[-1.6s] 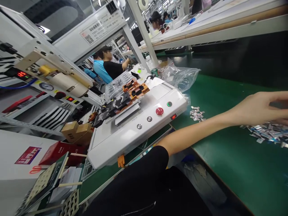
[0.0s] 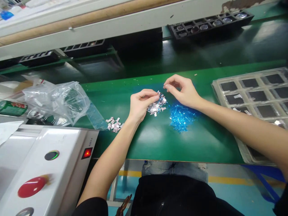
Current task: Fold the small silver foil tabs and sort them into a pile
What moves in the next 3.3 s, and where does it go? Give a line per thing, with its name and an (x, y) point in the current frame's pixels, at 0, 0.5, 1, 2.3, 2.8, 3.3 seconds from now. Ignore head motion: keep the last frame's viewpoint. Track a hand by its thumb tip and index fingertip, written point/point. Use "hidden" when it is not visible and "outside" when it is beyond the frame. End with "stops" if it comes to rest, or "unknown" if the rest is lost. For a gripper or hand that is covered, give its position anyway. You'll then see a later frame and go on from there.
small silver foil tab: (159, 94) (160, 96) (159, 96) hidden (117, 118) hidden
left hand: (162, 98)/(156, 95) (162, 100)/(156, 98) (161, 101)/(157, 100) (124, 108)/(126, 106) (117, 120)/(118, 122) (117, 120)/(117, 124)
right hand: (163, 86)/(165, 88) (162, 95)/(160, 97) (162, 94)/(160, 97) (159, 100)/(157, 100) (172, 82)/(169, 76) (172, 83)/(170, 82)

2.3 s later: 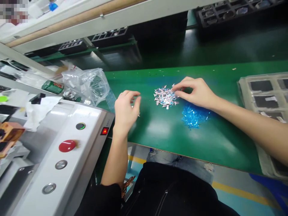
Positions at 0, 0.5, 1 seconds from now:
left hand: (139, 97)/(141, 96) (131, 108)/(131, 110) (131, 108)/(130, 112)
right hand: (174, 93)/(172, 93) (190, 77)/(188, 70) (189, 78)/(188, 77)

